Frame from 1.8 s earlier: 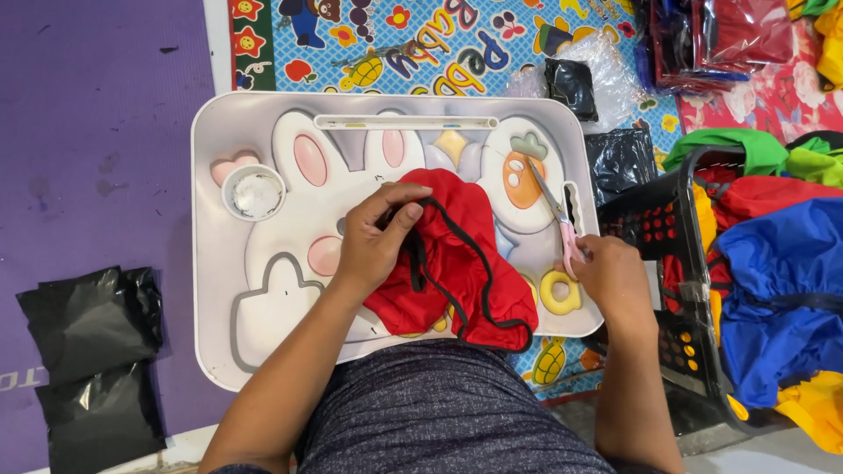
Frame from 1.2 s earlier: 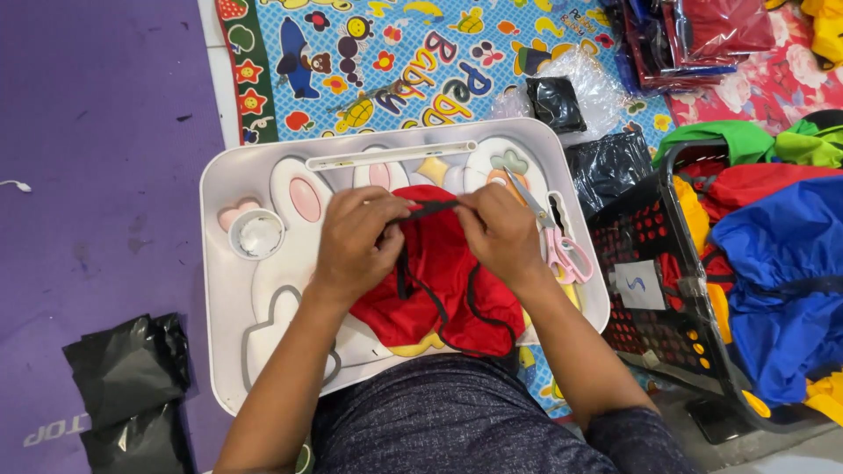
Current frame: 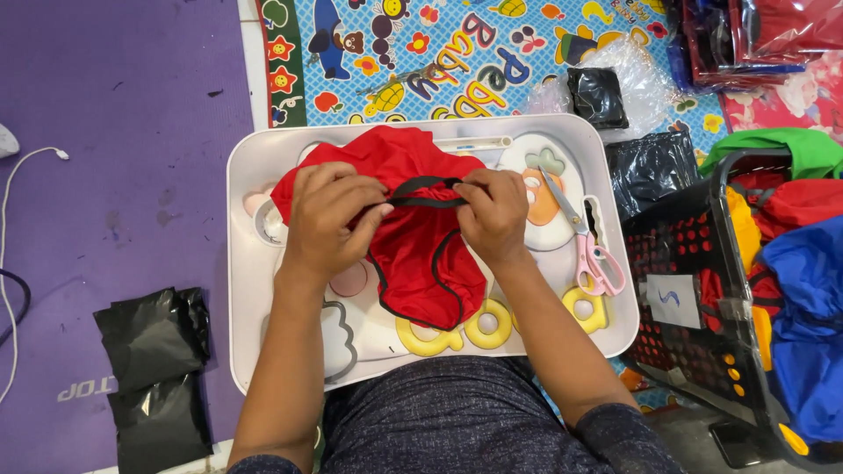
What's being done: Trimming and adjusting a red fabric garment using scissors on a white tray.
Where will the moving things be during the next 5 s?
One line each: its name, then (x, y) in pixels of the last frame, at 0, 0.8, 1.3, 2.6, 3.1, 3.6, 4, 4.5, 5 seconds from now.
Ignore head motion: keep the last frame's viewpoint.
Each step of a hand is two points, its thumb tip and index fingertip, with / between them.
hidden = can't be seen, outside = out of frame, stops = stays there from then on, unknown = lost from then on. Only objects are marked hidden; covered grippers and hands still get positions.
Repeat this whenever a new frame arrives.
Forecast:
red fabric garment with black trim: (408, 217) (402, 216) (402, 183) (389, 188) (391, 188) (393, 189) (397, 180) (385, 183) (371, 190)
pink-handled scissors: (581, 232) (581, 232) (581, 232) (581, 232) (581, 232) (581, 232) (581, 232) (594, 237) (577, 263)
left hand: (393, 201)/(386, 200) (331, 185)/(325, 182) (408, 192)/(416, 215) (423, 209)/(413, 197) (430, 210)/(423, 205) (431, 209)/(420, 205) (413, 203)/(403, 191) (399, 207)/(392, 189) (395, 212)/(390, 199)
right hand: (467, 187)/(455, 187) (452, 206)/(453, 203) (460, 202)/(450, 211) (445, 199)/(445, 200) (441, 202)/(440, 202) (447, 199)/(446, 202) (590, 202)/(599, 197) (598, 284)/(616, 269) (543, 325)/(553, 282)

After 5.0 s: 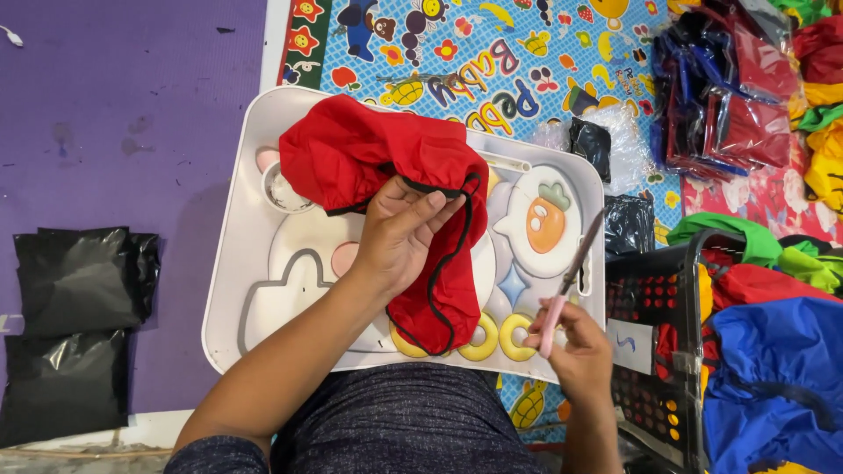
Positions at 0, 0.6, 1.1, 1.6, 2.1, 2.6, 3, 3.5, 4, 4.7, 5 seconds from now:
pink-handled scissors: (564, 288) (493, 273) (486, 271) (495, 274) (504, 277) (508, 281) (504, 273) (521, 275) (513, 271) (529, 270) (586, 256)
left hand: (434, 199)/(432, 185) (435, 202)/(438, 188) (437, 203)/(440, 190) (441, 205)/(444, 187) (446, 209)/(450, 189) (439, 200)/(444, 182) (442, 203)/(447, 185) (441, 201)/(438, 185) (443, 205)/(441, 190) (443, 204)/(444, 184) (448, 209)/(437, 176)
right hand: (524, 341)/(542, 301) (471, 323)/(500, 296) (469, 321)/(495, 295) (491, 323)/(505, 296) (504, 325)/(513, 302) (490, 326)/(518, 306) (501, 319)/(513, 301) (511, 321)/(525, 301) (509, 314)/(522, 296) (512, 307)/(531, 296) (574, 308)/(589, 286)

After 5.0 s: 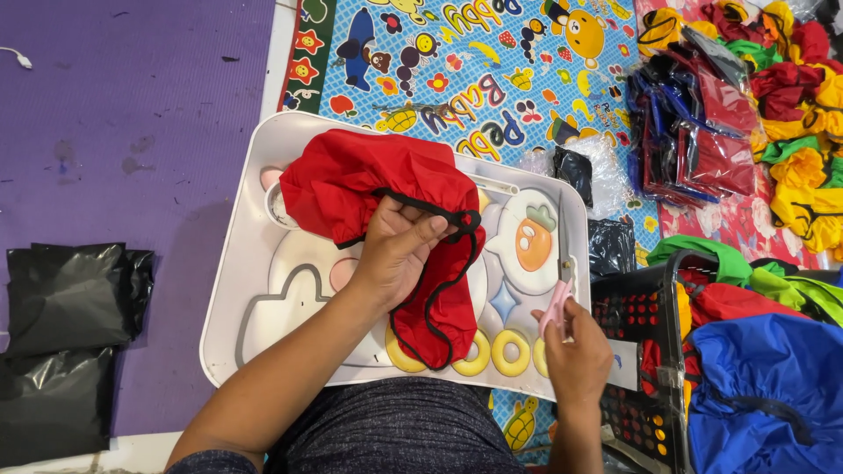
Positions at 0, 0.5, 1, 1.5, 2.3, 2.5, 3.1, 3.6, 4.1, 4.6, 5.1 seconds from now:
red fabric garment with black trim: (400, 187) (395, 188) (402, 195) (414, 194) (424, 180) (423, 180) (437, 185) (449, 181) (454, 185) (474, 179) (491, 186)
left hand: (438, 228)/(428, 197) (435, 219)/(433, 203) (437, 227)/(418, 191) (401, 193)/(402, 192) (331, 179)/(332, 172) (354, 187)/(350, 186) (384, 194)/(376, 182) (356, 182)/(361, 165) (347, 181)/(373, 185) (374, 143)/(404, 153) (430, 148)/(461, 159)
right hand: (556, 322)/(569, 301) (559, 330)/(573, 329) (541, 279)/(560, 268) (446, 213)/(449, 214) (496, 207)/(498, 209) (478, 200)/(492, 203) (491, 204)/(487, 210) (513, 201)/(515, 195) (511, 202)/(531, 200) (518, 204)/(534, 187) (513, 174)/(514, 173)

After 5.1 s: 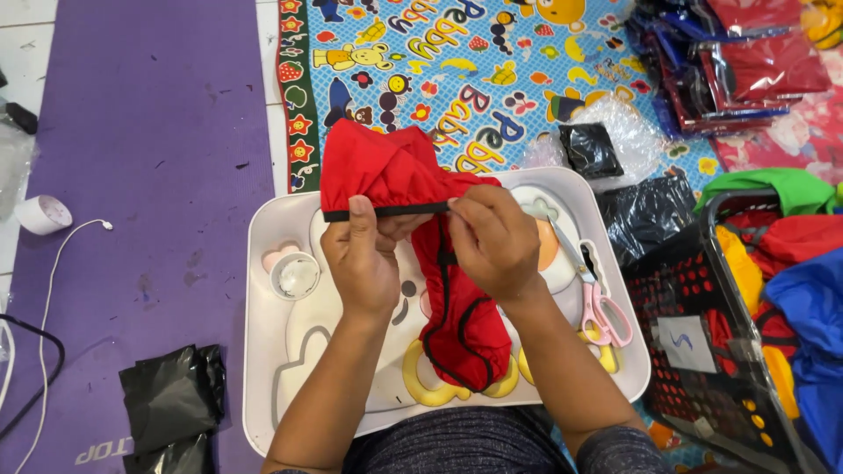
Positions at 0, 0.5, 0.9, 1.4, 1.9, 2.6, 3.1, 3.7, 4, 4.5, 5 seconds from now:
red fabric garment with black trim: (428, 217) (418, 207) (396, 218) (419, 243) (389, 226) (349, 216) (392, 219) (358, 195) (345, 211) (415, 244) (443, 268)
left hand: (353, 204)/(392, 202) (281, 183)/(306, 192) (287, 191)/(306, 207) (370, 204)/(381, 217) (293, 199)/(300, 216) (392, 206)/(398, 217) (359, 197)/(359, 212) (358, 198)/(358, 199) (392, 211)/(399, 204) (405, 213)/(387, 207) (394, 237)/(406, 239)
right hand: (451, 197)/(447, 198) (532, 172)/(521, 178) (500, 180)/(499, 179) (457, 206)/(461, 219) (507, 187)/(509, 210) (437, 225)/(441, 212) (494, 201)/(484, 209) (516, 204)/(508, 197) (444, 229)/(446, 207) (491, 200)/(483, 200) (540, 175)/(530, 204)

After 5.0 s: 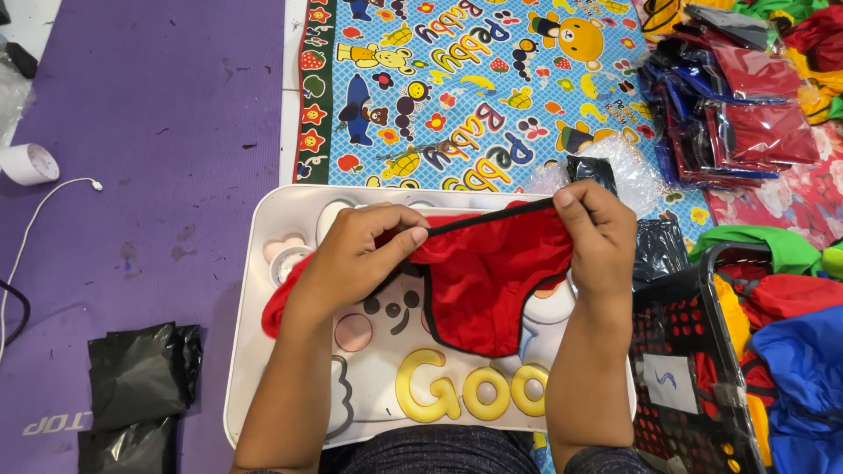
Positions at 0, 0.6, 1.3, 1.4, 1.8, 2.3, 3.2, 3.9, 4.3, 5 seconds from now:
red fabric garment with black trim: (461, 270) (465, 281) (453, 281) (453, 285) (452, 287) (456, 289) (452, 280) (451, 263) (454, 263) (459, 270)
left hand: (418, 234)/(428, 237) (404, 218)/(418, 244) (419, 246)/(440, 252) (427, 250)/(446, 257) (437, 252)/(454, 261) (450, 262)/(447, 264) (439, 256)/(454, 259) (436, 243)/(455, 252) (447, 254)/(455, 252) (451, 257)/(464, 240)
right hand: (564, 190)/(551, 217) (569, 198)/(565, 221) (514, 199)/(510, 193) (487, 232)/(482, 220) (463, 253)/(463, 245) (461, 251)/(458, 247) (465, 248)/(463, 246) (469, 239)/(477, 255) (471, 236)/(478, 254) (484, 235)/(478, 237)

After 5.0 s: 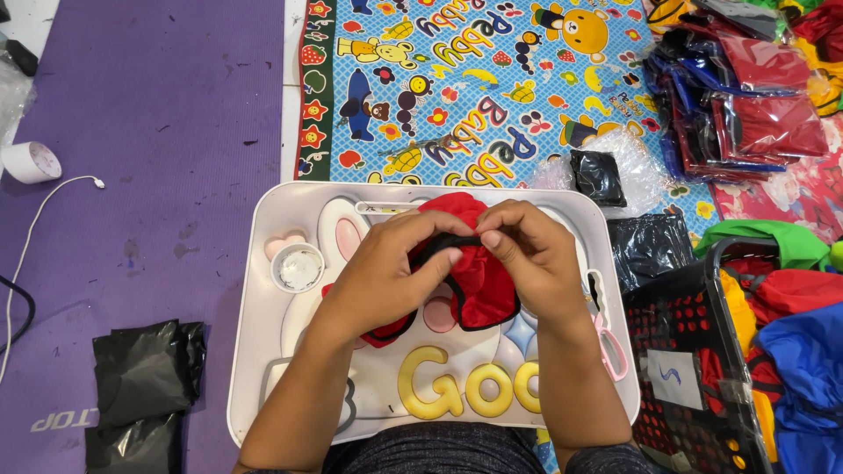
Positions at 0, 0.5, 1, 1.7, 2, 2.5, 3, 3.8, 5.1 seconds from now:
red fabric garment with black trim: (461, 266) (455, 270) (454, 268) (452, 267) (452, 266) (452, 266) (455, 267) (429, 280) (442, 297)
pink-handled scissors: (597, 316) (597, 316) (597, 316) (597, 316) (597, 316) (597, 316) (597, 316) (605, 311) (554, 318)
left hand: (453, 253)/(466, 235) (449, 243)/(468, 241) (451, 239)/(460, 237) (454, 238)/(461, 237) (448, 236)/(458, 239) (450, 236)/(457, 241) (450, 229)/(459, 239) (428, 215)/(441, 223) (448, 261)/(458, 254)
right hand: (487, 230)/(481, 233) (486, 234)/(483, 232) (480, 230)/(477, 230) (469, 236)/(466, 239) (486, 224)/(483, 226) (479, 226)/(478, 231) (498, 224)/(497, 228) (609, 373)/(627, 364) (570, 373)/(579, 340)

